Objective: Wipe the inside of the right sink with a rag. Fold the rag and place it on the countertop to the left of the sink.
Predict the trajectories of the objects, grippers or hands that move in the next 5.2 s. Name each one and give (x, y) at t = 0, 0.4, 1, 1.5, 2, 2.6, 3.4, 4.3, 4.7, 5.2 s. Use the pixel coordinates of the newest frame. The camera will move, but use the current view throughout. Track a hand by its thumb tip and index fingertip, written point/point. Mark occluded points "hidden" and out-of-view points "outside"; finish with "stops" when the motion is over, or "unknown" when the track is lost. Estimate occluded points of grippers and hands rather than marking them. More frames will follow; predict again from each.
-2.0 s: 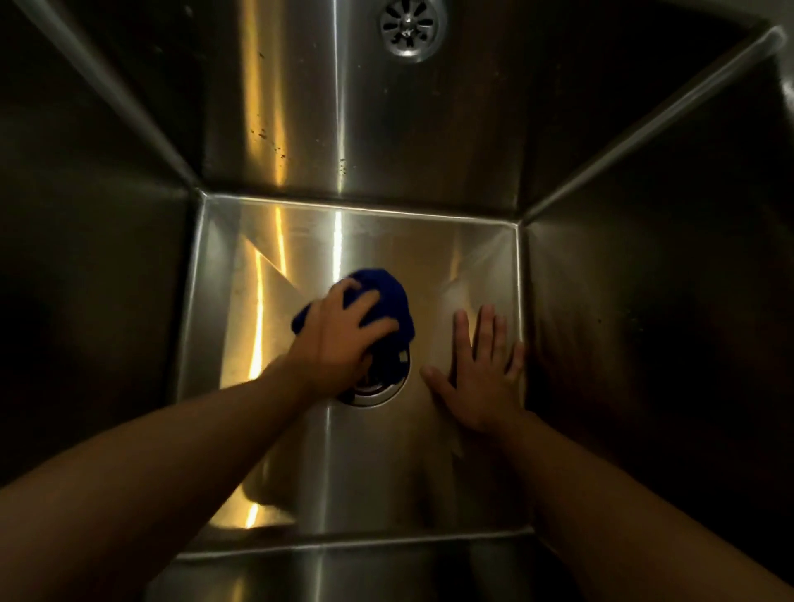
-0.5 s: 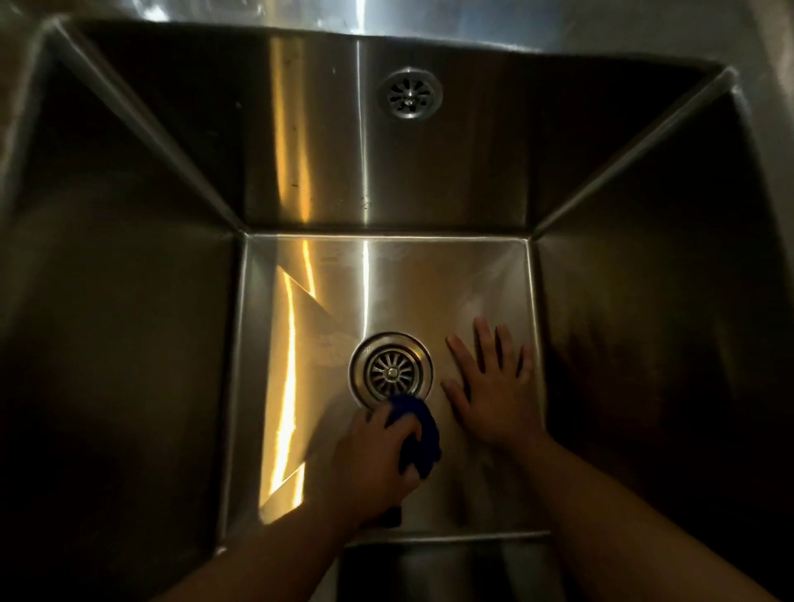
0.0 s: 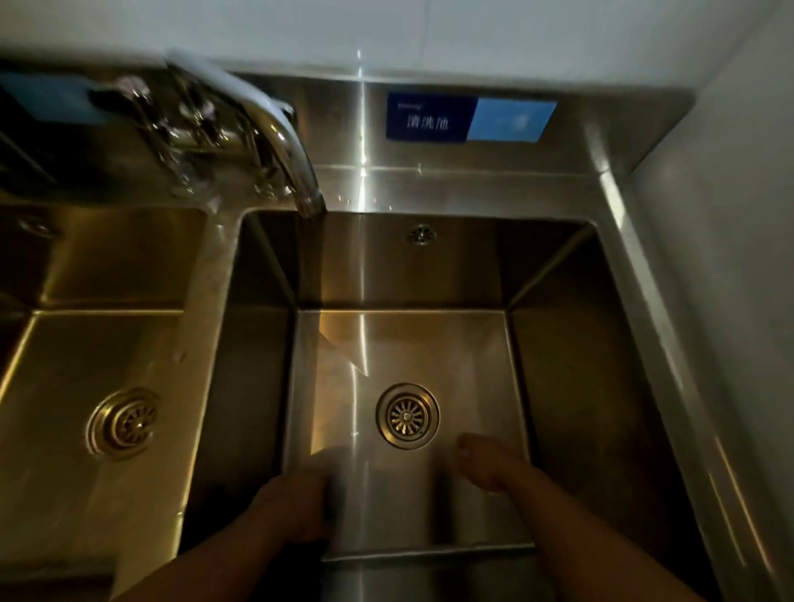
blue rag: (325, 515) (257, 511) outside outside outside outside outside outside hidden outside
left hand: (334, 523)/(336, 484) (266, 542)/(274, 509) outside outside outside outside outside outside unknown
right hand: (451, 454)/(456, 444) (399, 475)/(422, 420) (196, 591)/(261, 479) outside outside outside outside outside unknown

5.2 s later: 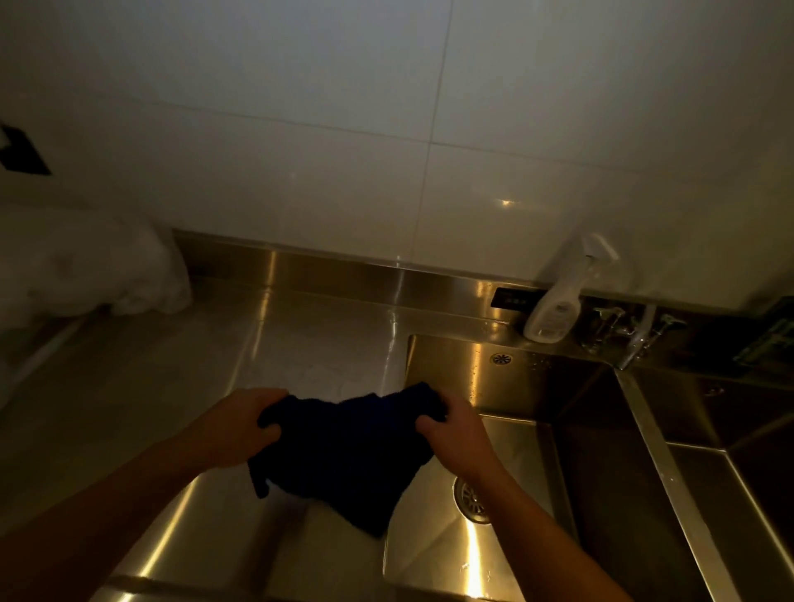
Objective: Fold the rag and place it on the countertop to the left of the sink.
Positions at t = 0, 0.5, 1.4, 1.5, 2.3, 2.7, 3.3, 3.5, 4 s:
blue rag: (347, 453) (309, 357) (307, 470) (297, 458) (267, 455) (272, 505) (298, 448) (291, 447) (344, 488)
left hand: (274, 428)/(289, 423) (225, 354)/(244, 338) (248, 424)/(240, 422) (235, 406)/(224, 400) (171, 510)/(174, 501) outside/(164, 587) (254, 455)/(262, 420) (256, 485)/(263, 432) (302, 533)/(321, 470)
right hand: (415, 420)/(410, 404) (421, 371)/(402, 355) (376, 398)/(379, 395) (379, 385)/(381, 381) (376, 487)/(363, 481) (374, 571)/(360, 560) (378, 455)/(399, 453) (383, 463)/(393, 465) (445, 508)/(435, 472)

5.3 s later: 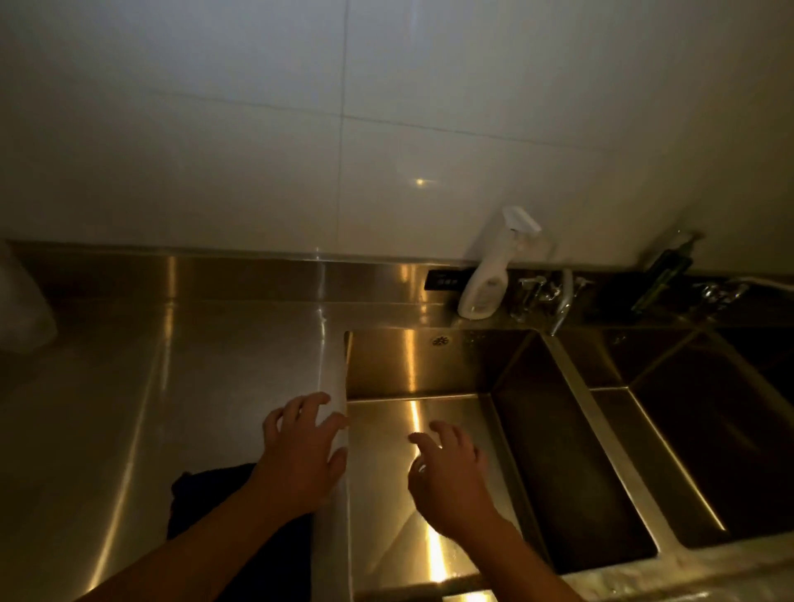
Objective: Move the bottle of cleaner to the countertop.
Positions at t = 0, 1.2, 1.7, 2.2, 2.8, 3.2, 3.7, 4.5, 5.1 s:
white spray bottle: (493, 269) (493, 269) (493, 269) (491, 268) (505, 288) (513, 333) (518, 360) (403, 399) (290, 406)
dark green pump bottle: (660, 281) (660, 281) (664, 276) (660, 278) (675, 303) (676, 342) (665, 373) (560, 419) (496, 404)
left hand: (348, 444)/(353, 414) (461, 337)/(444, 323) (489, 305)/(466, 274) (487, 292)/(469, 270) (506, 312)/(483, 296) (518, 359)/(484, 344) (524, 393)/(483, 367) (419, 434)/(372, 395) (314, 439)/(271, 403)
right hand: (409, 464)/(406, 426) (656, 327)/(650, 313) (637, 293)/(666, 284) (637, 290)/(654, 283) (651, 322)/(658, 305) (647, 363)/(661, 336) (636, 397)/(641, 364) (532, 449)/(542, 404) (473, 442)/(484, 397)

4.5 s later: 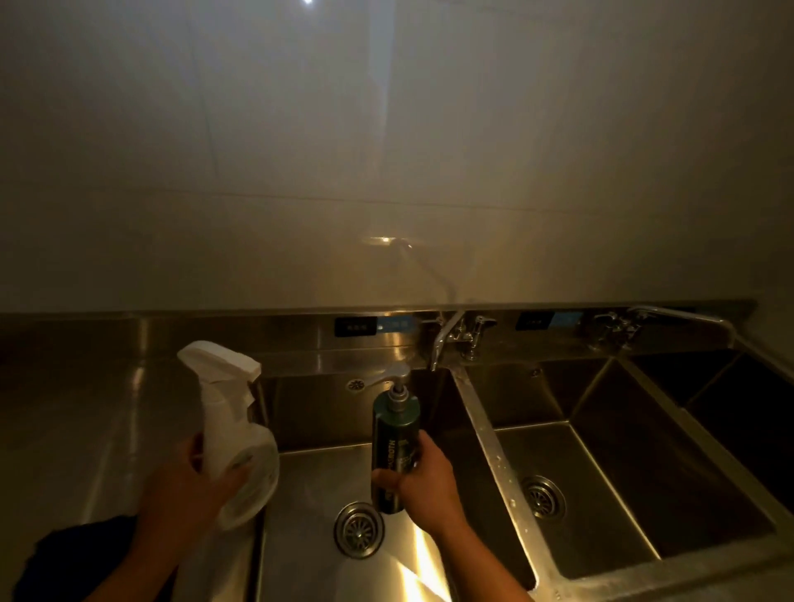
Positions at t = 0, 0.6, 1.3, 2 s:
white spray bottle: (232, 434) (122, 443) (22, 410) (72, 414)
dark green pump bottle: (395, 447) (334, 438) (201, 436) (152, 407)
left hand: (254, 469)/(221, 435) (146, 479)/(110, 446) (33, 445)/(6, 404) (87, 436)/(63, 405)
right hand: (373, 478)/(392, 435) (319, 475)/(340, 432) (196, 474)/(231, 431) (149, 438)/(185, 402)

